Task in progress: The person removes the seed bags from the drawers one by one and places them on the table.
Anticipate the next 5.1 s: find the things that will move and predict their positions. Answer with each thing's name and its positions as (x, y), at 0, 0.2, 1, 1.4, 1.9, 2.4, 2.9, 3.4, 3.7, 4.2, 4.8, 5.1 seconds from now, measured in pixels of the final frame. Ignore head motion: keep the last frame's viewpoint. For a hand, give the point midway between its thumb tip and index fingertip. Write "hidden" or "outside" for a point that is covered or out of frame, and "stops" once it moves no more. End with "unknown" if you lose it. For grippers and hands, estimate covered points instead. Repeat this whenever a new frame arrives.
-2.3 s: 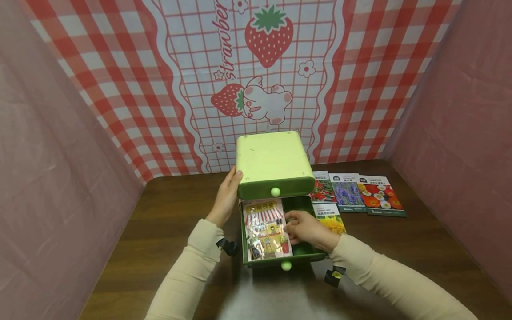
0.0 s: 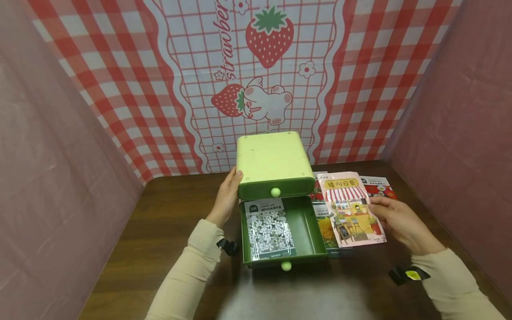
pink cartoon seed bag: (349, 212) (357, 206) (365, 214) (364, 223) stops

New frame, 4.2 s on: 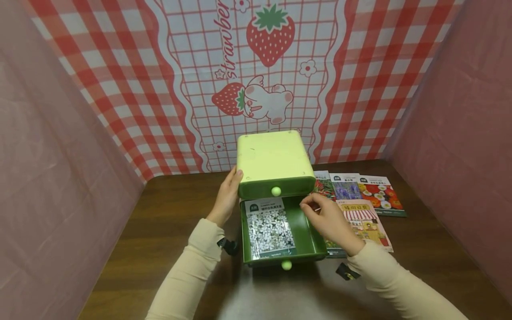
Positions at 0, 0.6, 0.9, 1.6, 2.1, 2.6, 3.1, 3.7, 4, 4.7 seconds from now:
right hand: (305, 204) (282, 211) (281, 217) (280, 218) (279, 211) (283, 206) (288, 206) (287, 220) (287, 224) (291, 215)

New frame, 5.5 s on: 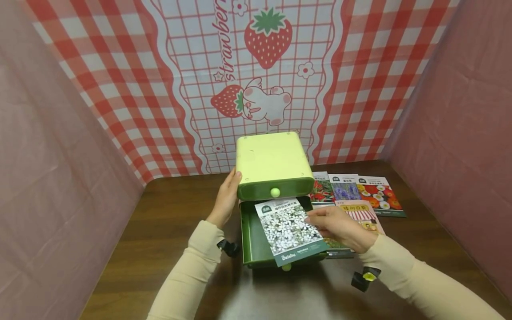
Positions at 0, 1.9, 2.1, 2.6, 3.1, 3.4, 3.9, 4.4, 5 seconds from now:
white flower seed bag: (290, 230) (380, 213) (380, 216) (379, 222) (379, 226) stops
right hand: (308, 216) (400, 210) (400, 215) (402, 219) (401, 224) (401, 226) (401, 218) (366, 198) (319, 221)

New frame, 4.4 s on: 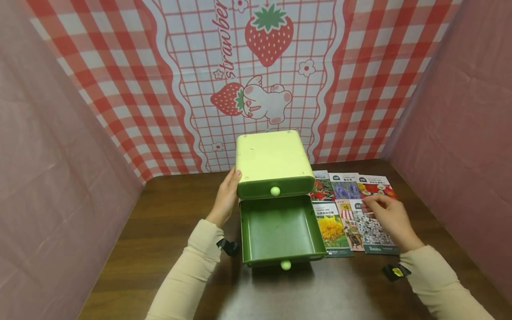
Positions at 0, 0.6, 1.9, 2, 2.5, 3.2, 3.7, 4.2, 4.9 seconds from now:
green drawer with round knob: (282, 235) (282, 235) (282, 235) (282, 235) (281, 231) (278, 219) (276, 210) (275, 206) (275, 205)
right hand: (367, 197) (319, 221) (289, 271) (288, 270) (287, 262) (282, 236) (277, 218) (277, 210) (276, 209)

